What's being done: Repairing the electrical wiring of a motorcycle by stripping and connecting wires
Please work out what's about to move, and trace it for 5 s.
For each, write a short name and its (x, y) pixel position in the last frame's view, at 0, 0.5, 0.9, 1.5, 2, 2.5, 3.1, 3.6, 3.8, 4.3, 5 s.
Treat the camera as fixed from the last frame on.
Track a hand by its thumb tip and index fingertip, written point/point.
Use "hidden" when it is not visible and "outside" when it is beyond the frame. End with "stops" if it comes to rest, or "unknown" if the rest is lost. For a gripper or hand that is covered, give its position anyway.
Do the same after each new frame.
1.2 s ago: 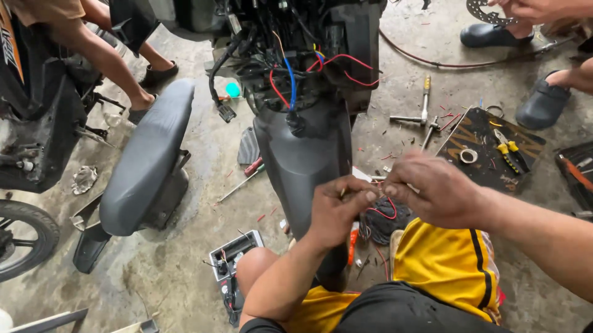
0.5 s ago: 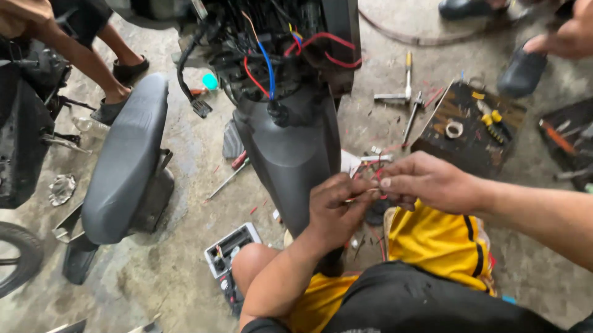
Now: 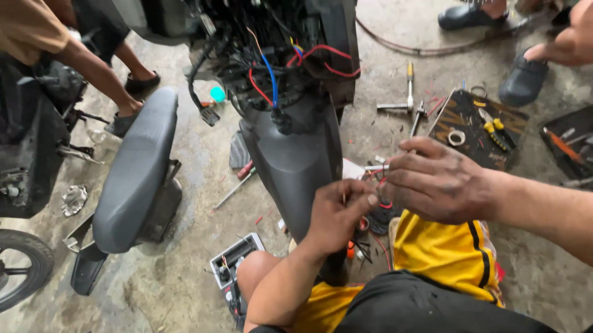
thin red and black wires with stripped ends: (381, 192) (377, 192) (377, 190) (382, 193) (382, 193) (379, 193) (376, 177) (369, 180) (365, 181) (362, 178) (364, 166)
left hand: (376, 198)/(374, 198) (365, 195)/(365, 196) (380, 198)/(378, 189) (379, 201)/(381, 193) (379, 198)/(381, 190) (377, 195)/(374, 197) (370, 182)/(370, 175) (362, 182)/(363, 175) (357, 179)/(360, 174) (354, 175)/(357, 171) (361, 175)/(362, 169)
right hand: (396, 198)/(386, 193) (389, 205)/(379, 180) (383, 193)/(386, 195) (388, 188)/(397, 201) (386, 191)/(392, 194) (391, 190)/(387, 188) (427, 129)/(416, 125) (376, 169)/(378, 173) (374, 165)/(373, 166) (365, 170)/(367, 168) (389, 155)/(373, 146)

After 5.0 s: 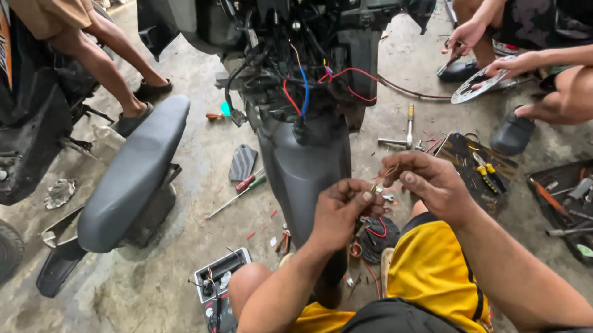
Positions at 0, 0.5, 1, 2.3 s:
thin red and black wires with stripped ends: (376, 186) (373, 193) (361, 187) (364, 318)
left hand: (372, 194)/(373, 190) (367, 192)/(367, 189) (359, 192)/(358, 186) outside/(364, 325)
right hand: (403, 176)/(388, 167) (379, 190)/(381, 189) (375, 176)/(377, 176) (369, 320)/(384, 304)

